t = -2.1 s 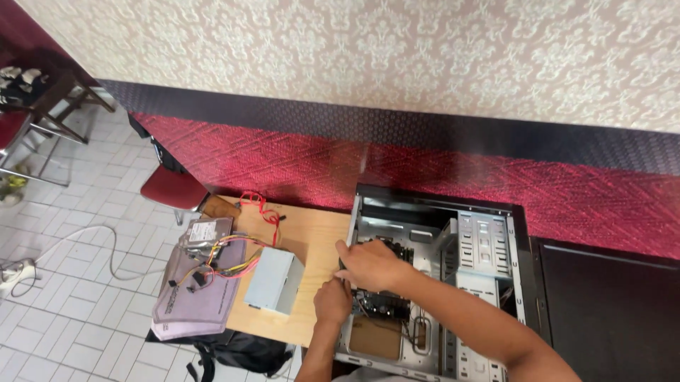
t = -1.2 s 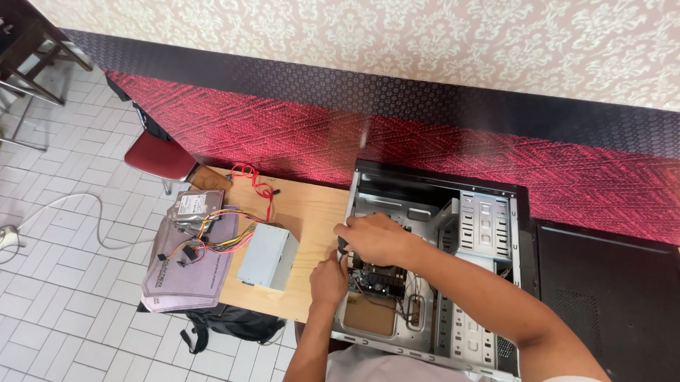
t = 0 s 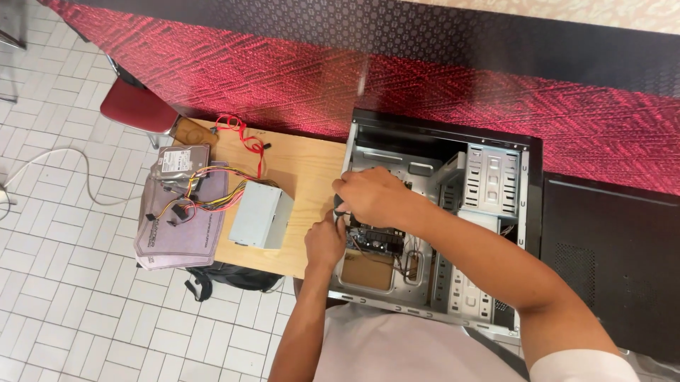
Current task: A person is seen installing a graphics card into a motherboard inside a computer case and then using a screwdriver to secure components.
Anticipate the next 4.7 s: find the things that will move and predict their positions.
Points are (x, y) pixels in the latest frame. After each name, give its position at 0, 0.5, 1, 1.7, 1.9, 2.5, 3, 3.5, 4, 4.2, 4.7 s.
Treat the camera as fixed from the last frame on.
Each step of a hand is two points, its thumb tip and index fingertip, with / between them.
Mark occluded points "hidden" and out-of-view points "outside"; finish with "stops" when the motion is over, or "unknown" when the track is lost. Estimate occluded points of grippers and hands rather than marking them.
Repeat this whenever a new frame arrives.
right hand: (338, 207)/(348, 195) (340, 208)/(344, 196) (327, 198)/(353, 197) (338, 205)/(343, 195) (333, 204)/(347, 194) (331, 204)/(347, 195) (340, 208)/(341, 202) (331, 205)/(338, 192) (340, 213)/(342, 198) (330, 208)/(352, 197) (333, 199)/(350, 187)

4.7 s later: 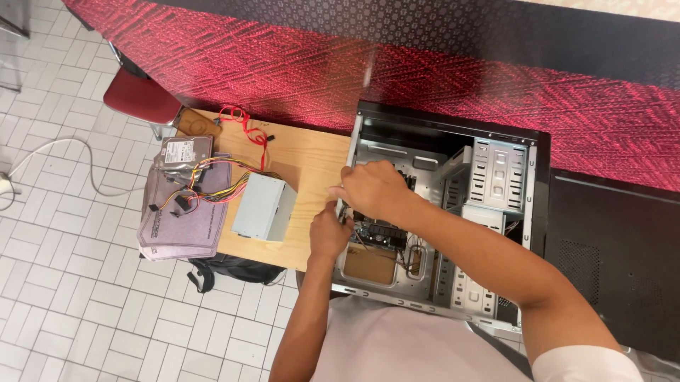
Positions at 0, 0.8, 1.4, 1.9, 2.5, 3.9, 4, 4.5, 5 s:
black-handled screwdriver: (343, 208) (343, 203) (345, 202) (384, 180) (629, 299) (541, 324) (546, 323) (542, 319) hidden
left hand: (347, 219)/(336, 206) (349, 219)/(336, 206) (347, 220)/(335, 206) (341, 218)/(336, 207) (337, 217)/(331, 207) (350, 224)/(336, 210) (348, 229)/(336, 213) (342, 238)/(338, 213) (343, 220)/(341, 193)
right hand: (338, 190)/(355, 178) (341, 206)/(347, 180) (347, 204)/(343, 178) (384, 190)/(386, 178) outside/(668, 290) (531, 305)/(538, 322) (537, 304)/(535, 323) (553, 261)/(537, 279) (540, 257)/(531, 267)

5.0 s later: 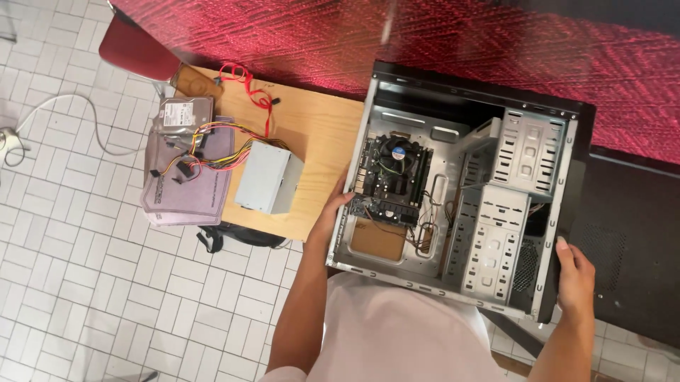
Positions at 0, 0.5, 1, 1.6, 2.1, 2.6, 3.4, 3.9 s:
left hand: (351, 194)/(350, 164) (352, 192)/(329, 162) (350, 191)/(323, 162) (350, 191)/(322, 160) (284, 145)/(286, 142) (356, 200)/(340, 175) (345, 210)/(341, 181) (213, 115)/(213, 114)
right hand: (561, 241)/(550, 250) (564, 240)/(568, 238) (560, 238)/(567, 230) (561, 240)/(570, 229) (563, 238)/(571, 239) (554, 232)/(569, 241) (548, 235)/(566, 245) (562, 251)/(559, 271)

